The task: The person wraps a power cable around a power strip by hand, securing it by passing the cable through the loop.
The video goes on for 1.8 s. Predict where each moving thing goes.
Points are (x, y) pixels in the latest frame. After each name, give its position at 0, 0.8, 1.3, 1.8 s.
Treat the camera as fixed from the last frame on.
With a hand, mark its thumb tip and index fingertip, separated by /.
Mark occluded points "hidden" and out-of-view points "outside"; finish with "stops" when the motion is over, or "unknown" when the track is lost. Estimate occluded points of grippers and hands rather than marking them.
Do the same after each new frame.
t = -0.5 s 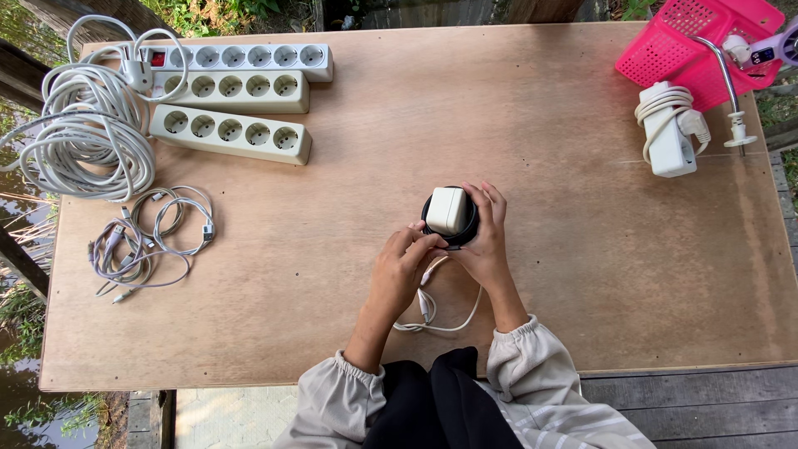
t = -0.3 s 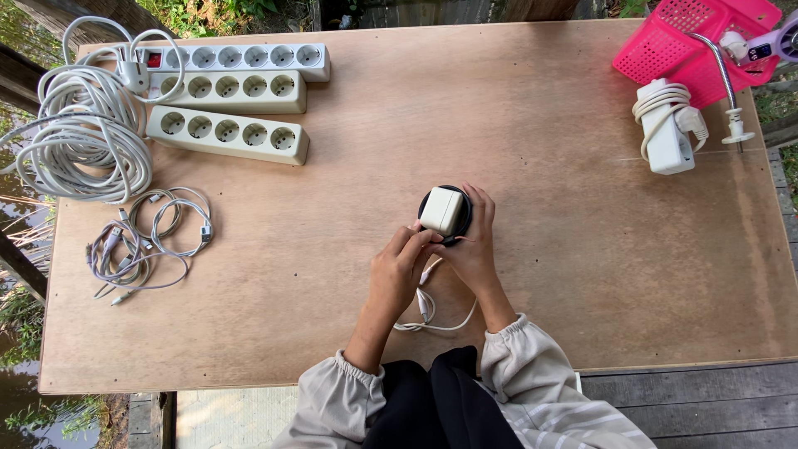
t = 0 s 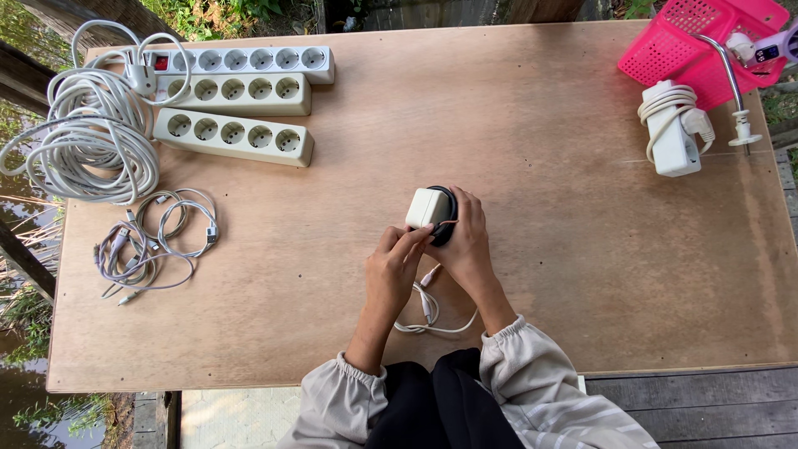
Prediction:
left hand: (428, 241)/(430, 226) (391, 222)/(388, 215) (402, 231)/(399, 230) (394, 232)/(391, 227)
right hand: (412, 241)/(452, 185) (445, 204)/(439, 185) (442, 203)/(434, 188) (420, 250)/(441, 189)

